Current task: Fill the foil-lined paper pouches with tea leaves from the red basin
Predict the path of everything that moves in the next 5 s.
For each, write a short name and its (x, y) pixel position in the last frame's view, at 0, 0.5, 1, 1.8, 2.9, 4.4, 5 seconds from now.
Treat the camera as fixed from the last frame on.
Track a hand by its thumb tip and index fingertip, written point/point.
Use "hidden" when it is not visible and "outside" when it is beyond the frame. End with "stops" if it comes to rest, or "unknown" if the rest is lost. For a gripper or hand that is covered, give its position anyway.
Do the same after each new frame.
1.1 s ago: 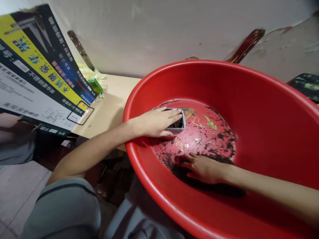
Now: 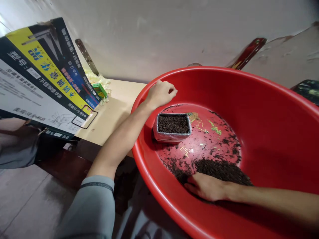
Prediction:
left hand: (175, 91)/(175, 94) (173, 91)/(174, 97) (169, 88)/(173, 92) (170, 146)/(182, 121) (196, 98)/(197, 86) (179, 101)/(180, 95) (178, 102)/(180, 98)
right hand: (183, 183)/(196, 192) (168, 118)/(180, 126) (166, 129)/(159, 122) (191, 133)/(194, 136) (201, 164)/(195, 159) (183, 185)/(192, 191) (184, 111)/(199, 129)

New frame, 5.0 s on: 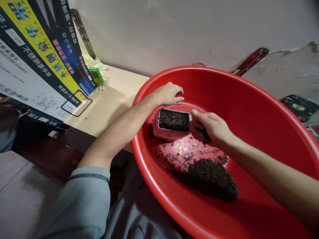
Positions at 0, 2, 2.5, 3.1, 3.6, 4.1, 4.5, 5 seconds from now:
left hand: (181, 99)/(183, 95) (175, 139)/(186, 118) (185, 148)/(196, 112) (191, 116)/(189, 93) (197, 115)/(193, 98) (207, 114)/(203, 99) (203, 112)/(198, 100) (195, 104)/(190, 95)

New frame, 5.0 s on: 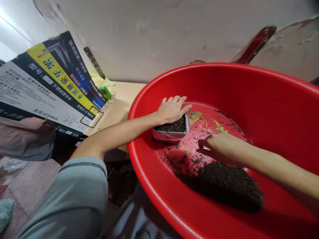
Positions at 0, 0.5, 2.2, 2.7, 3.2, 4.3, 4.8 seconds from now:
left hand: (190, 103)/(186, 96) (184, 101)/(179, 96) (184, 92)/(177, 81) (181, 88)/(176, 79) (174, 86)/(170, 79) (195, 110)/(188, 98) (196, 109)/(189, 97)

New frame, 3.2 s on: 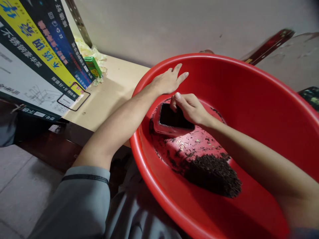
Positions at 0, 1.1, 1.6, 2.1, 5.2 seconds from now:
left hand: (187, 73)/(180, 65) (205, 106)/(197, 91) (207, 105)/(199, 89) (186, 102)/(187, 105) (189, 98)/(190, 101)
right hand: (176, 92)/(175, 112) (195, 135)/(195, 125) (199, 139)/(197, 140) (198, 141)/(217, 150) (182, 173)/(182, 174)

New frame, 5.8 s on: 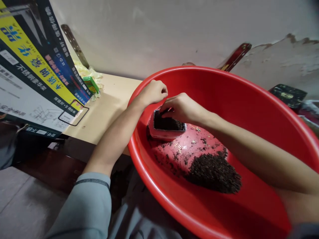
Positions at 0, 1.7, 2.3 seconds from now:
left hand: (163, 95)/(167, 97) (160, 114)/(158, 112) (162, 115)/(157, 110)
right hand: (163, 114)/(159, 114) (186, 177)/(178, 176) (172, 115)/(168, 118)

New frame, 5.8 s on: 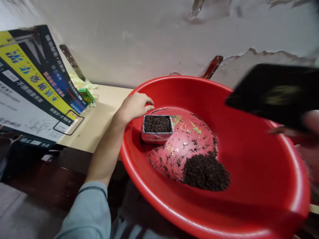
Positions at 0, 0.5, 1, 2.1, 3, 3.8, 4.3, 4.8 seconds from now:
black tin lid with gold emblem: hidden (185, 115) (177, 135) (178, 139) stops
clear plastic liner bag: (158, 127) (158, 127) hidden (158, 117) (160, 123) (157, 124) (163, 127) (163, 125)
left hand: (153, 108)/(154, 107) (154, 117)/(147, 114) unknown

